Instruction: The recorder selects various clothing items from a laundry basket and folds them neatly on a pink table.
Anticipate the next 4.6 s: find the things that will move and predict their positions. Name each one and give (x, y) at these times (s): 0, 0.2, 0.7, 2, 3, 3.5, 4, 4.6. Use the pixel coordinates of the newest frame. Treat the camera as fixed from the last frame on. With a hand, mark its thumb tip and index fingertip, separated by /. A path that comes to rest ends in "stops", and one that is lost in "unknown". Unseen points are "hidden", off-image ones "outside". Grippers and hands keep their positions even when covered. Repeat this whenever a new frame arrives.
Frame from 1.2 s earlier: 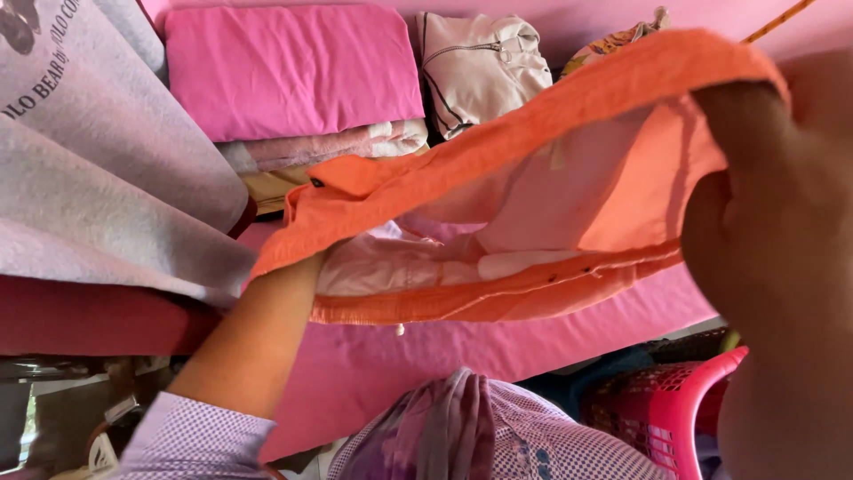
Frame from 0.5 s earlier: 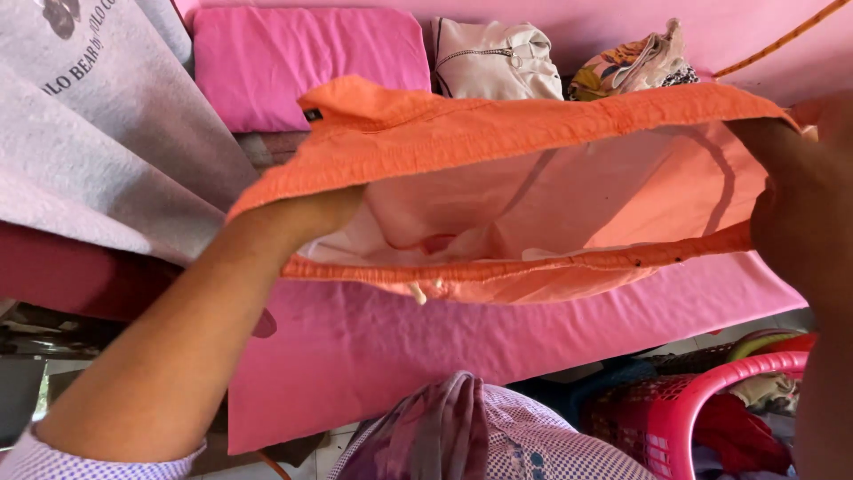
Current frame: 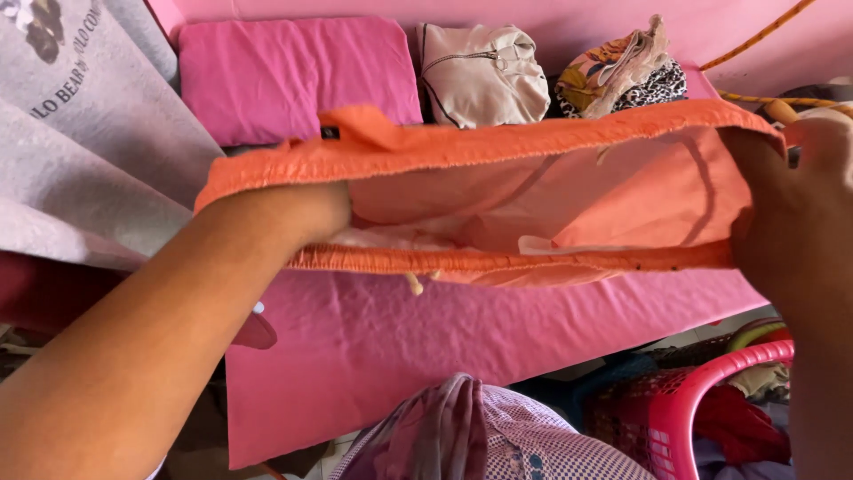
orange shorts: (513, 200) (496, 266) (478, 289) (532, 280) (638, 308) (529, 301) (489, 304) (495, 303)
left hand: (407, 250)/(430, 212) (427, 320)/(464, 288) (354, 313)/(346, 296) (143, 246)/(130, 222) (395, 304)/(399, 278) (277, 174)/(251, 139) (439, 218)/(427, 188) (490, 258)/(483, 234)
right hand: (735, 224)/(732, 130) (677, 279)/(680, 213) (630, 325)/(614, 316) unknown

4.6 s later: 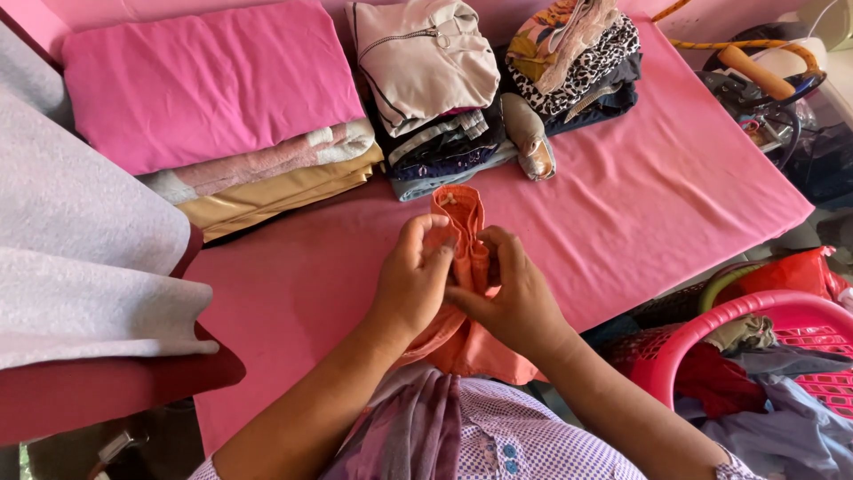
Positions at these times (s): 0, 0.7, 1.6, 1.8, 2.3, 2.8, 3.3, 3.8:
orange shorts: (460, 293) (469, 285) (462, 238) (485, 184) (439, 291) (439, 291) (441, 267) (439, 272)
left hand: (450, 248)/(441, 222) (381, 218)/(374, 186) (344, 129)/(285, 40) (367, 159)/(331, 106) (392, 393)/(394, 375) (380, 351)/(394, 320) (378, 297)/(389, 289) (379, 309)/(358, 289)
right hand: (454, 288)/(482, 236) (574, 275)/(586, 241) (651, 107)/(684, 62) (664, 155)/(721, 114) (533, 394)/(535, 357) (531, 344)/(492, 313) (521, 295)/(514, 285) (511, 275)/(521, 287)

